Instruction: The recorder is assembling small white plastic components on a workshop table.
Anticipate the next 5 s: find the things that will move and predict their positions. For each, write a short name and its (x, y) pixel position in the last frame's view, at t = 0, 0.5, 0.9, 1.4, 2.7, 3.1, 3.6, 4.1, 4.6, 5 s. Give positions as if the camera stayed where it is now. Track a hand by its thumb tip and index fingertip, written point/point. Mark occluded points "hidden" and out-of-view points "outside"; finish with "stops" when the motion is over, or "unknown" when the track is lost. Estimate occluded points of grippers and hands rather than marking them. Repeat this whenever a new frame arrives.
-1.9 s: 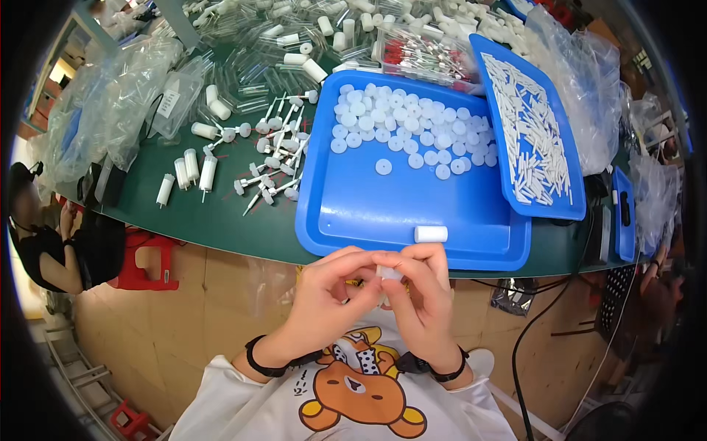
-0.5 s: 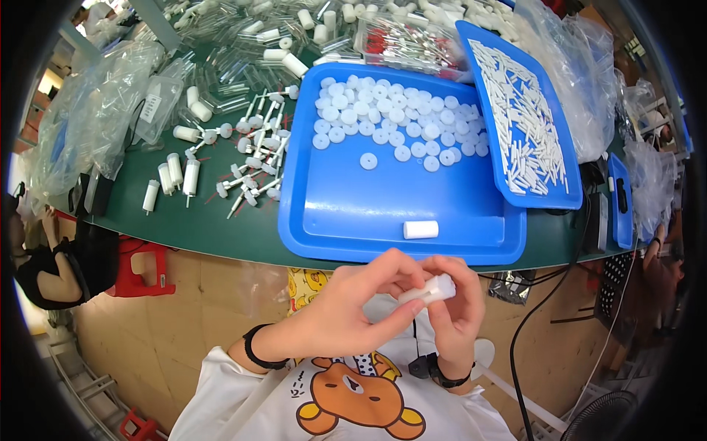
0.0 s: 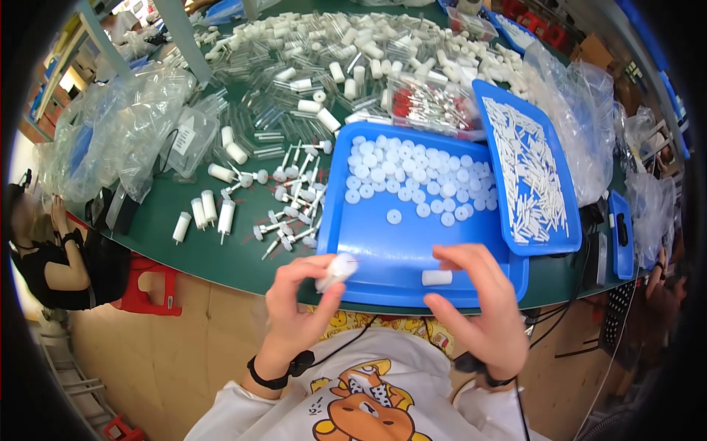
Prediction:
small bunch of clear tubes: hidden (275, 112) (255, 114) (255, 125) (386, 205) (418, 242) stops
handful of clear tubes: hidden hidden hidden hidden hidden hidden (327, 58) (331, 57) (389, 194) (390, 214)
left hand: (337, 283)/(321, 271) (337, 277)/(322, 262) (344, 281)/(344, 266) (342, 277)/(341, 265) (340, 275)/(323, 262) (342, 278)/(343, 265) (345, 279)/(327, 269) (340, 277)/(333, 265) (338, 277)/(326, 265) (334, 280)/(318, 267)
right hand: (428, 303)/(442, 252) (283, 124)/(272, 95) (243, 122)/(238, 101) (238, 127)/(250, 104) (359, 204)/(372, 180) (308, 92)/(314, 64) (311, 64)/(322, 43) (318, 56)/(328, 48) (393, 207)/(387, 183) (417, 154)/(402, 128)

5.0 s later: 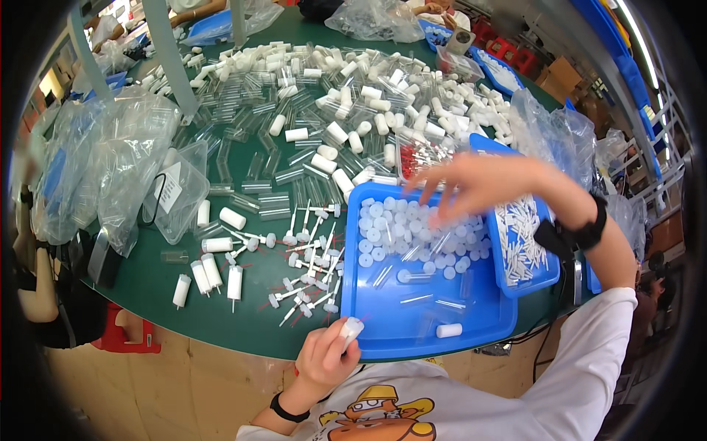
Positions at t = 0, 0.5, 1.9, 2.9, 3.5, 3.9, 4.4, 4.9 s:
white cylinder assembly with cap and red wire: (350, 330) (352, 336) (341, 332) (340, 337) (337, 340) (339, 336) (330, 323) (383, 333)
handful of white cylinders: hidden (453, 119) (444, 264) (433, 276) stops
handful of white cylinders: hidden hidden hidden (486, 117) (484, 120) (500, 99) (428, 290) (459, 293)
left hand: (354, 338)/(343, 332) (353, 339)/(349, 332) (349, 337)/(335, 335) (342, 352)/(330, 343) (339, 348)/(330, 338) (342, 340)/(331, 332) (326, 329)/(312, 312) (382, 340)/(374, 327)
right hand: (436, 227)/(413, 193) (445, 141)/(449, 100) (441, 284)/(422, 261) (476, 117)/(492, 107) (472, 118)/(485, 115) (490, 90)/(490, 98) (432, 319)/(409, 287) (451, 313)/(451, 277)

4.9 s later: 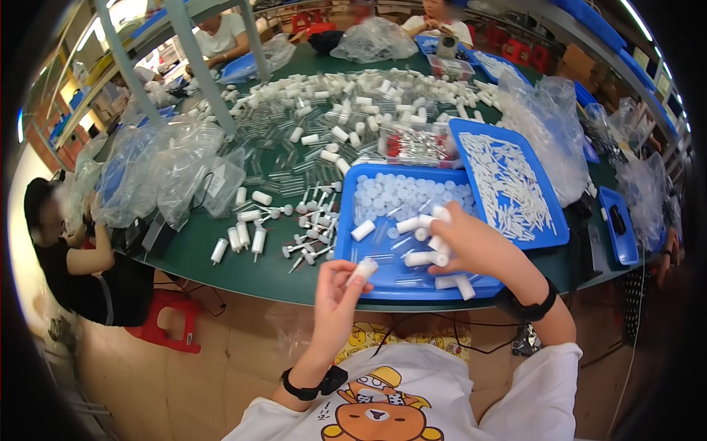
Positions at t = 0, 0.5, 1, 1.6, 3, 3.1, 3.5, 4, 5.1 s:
white cylinder assembly with cap and red wire: (362, 271) (371, 271) (374, 274) (360, 285) (456, 307) (457, 308) (432, 321) (434, 330) (433, 324)
handful of white cylinders: (434, 240) (444, 236) (446, 237) (464, 244) stops
left hand: (361, 276)/(355, 266) (369, 279)/(364, 267) (371, 282)/(370, 262) (351, 288)/(351, 274) (377, 321)/(381, 299) (377, 324)/(379, 301) (433, 342)/(428, 305) (430, 341)/(434, 314) (425, 338)/(427, 314)
right hand: (438, 268)/(433, 233) (453, 261)/(453, 246) (455, 263)/(454, 248) (434, 271)/(427, 262) (464, 308)/(459, 283) (466, 310)/(460, 285) (442, 331)/(445, 307) (435, 342)/(443, 313) (431, 338)/(441, 311)

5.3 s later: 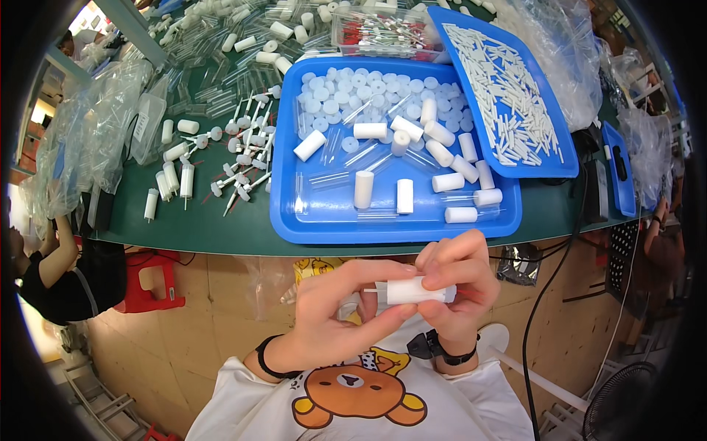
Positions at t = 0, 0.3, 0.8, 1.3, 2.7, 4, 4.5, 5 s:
white cylinder assembly with cap and red wire: (418, 291) (424, 283) (431, 290) (404, 294) (381, 287) (375, 297) (382, 280) (377, 272)
clear tube sleeve: (370, 302) (362, 290) (383, 290) (386, 297) (379, 293) (373, 300) (381, 283) (377, 274)
left hand: (407, 310)/(404, 268) (396, 311)/(382, 251) (377, 310)/(381, 277) (393, 311)/(390, 277) (370, 280)/(403, 258) (372, 276)/(395, 284) (383, 282)/(399, 285) (381, 274)/(387, 285)
right hand: (406, 311)/(424, 279) (414, 303)/(432, 279) (422, 303)/(437, 288) (399, 303)/(406, 283) (393, 285)/(392, 260) (406, 302)/(392, 283) (372, 298)/(369, 277) (354, 284)/(356, 273)

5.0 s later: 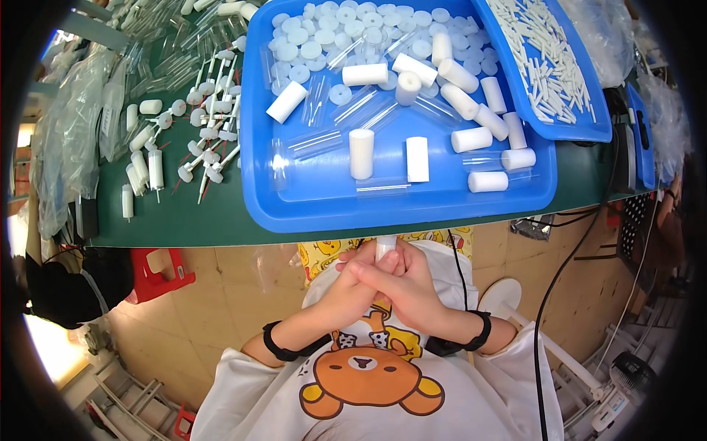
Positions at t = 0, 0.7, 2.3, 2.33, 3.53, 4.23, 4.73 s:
white cylinder assembly with cap and red wire: (386, 248) (388, 257) (358, 260) (360, 261) (374, 318) (380, 306) (379, 307)
clear tube sleeve: (386, 250) (388, 258) (359, 264) (360, 266) (373, 322) (379, 310) (379, 311)
left hand: (390, 252)/(398, 261) (389, 254)/(397, 263) (354, 251)/(375, 265) (354, 251)/(376, 266) (357, 326)/(409, 294) (380, 319)/(399, 281) (385, 329)/(380, 291)
right hand: (359, 267)/(361, 250) (361, 270)/(364, 243) (345, 298)/(352, 241) (345, 300)/(352, 242) (364, 351)/(382, 287) (368, 335)/(394, 283) (361, 338)/(390, 284)

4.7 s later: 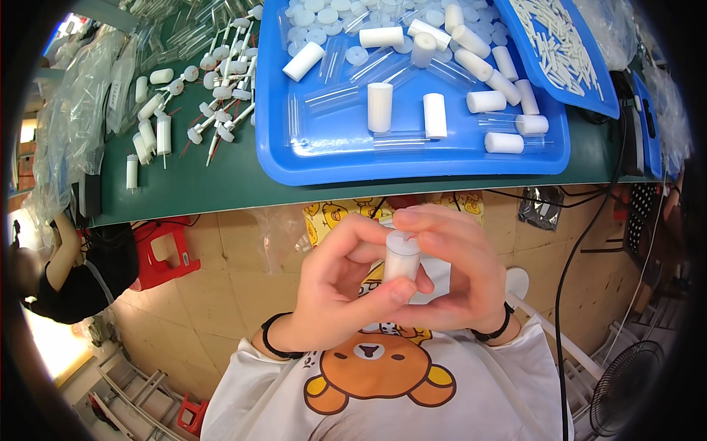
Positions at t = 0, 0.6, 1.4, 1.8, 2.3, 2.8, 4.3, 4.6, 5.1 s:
white cylinder assembly with cap and red wire: (401, 263) (401, 252) (396, 250) (381, 253) (380, 255) (130, 197) (118, 172) stops
clear tube sleeve: (401, 268) (400, 256) (396, 253) (387, 255) (386, 255) (130, 198) (118, 174) stops
white stem with cap and red wire: hidden hidden hidden hidden hidden (257, 119) (337, 241) (416, 243) (497, 194)
left hand: (407, 289)/(401, 247) (401, 268)/(408, 220) (404, 264)/(396, 222) (374, 277)/(366, 213) (381, 275)/(374, 222) (134, 189)/(126, 185) (334, 263)/(313, 220) (390, 223)/(349, 153) (384, 115)/(350, 86)
right hand: (379, 303)/(415, 231) (379, 299)/(414, 211) (376, 301)/(404, 211) (408, 280)/(429, 253) (411, 270)/(422, 249) (376, 267)/(372, 245) (366, 260)/(348, 213) (425, 259)/(417, 221) (490, 218)/(506, 161)

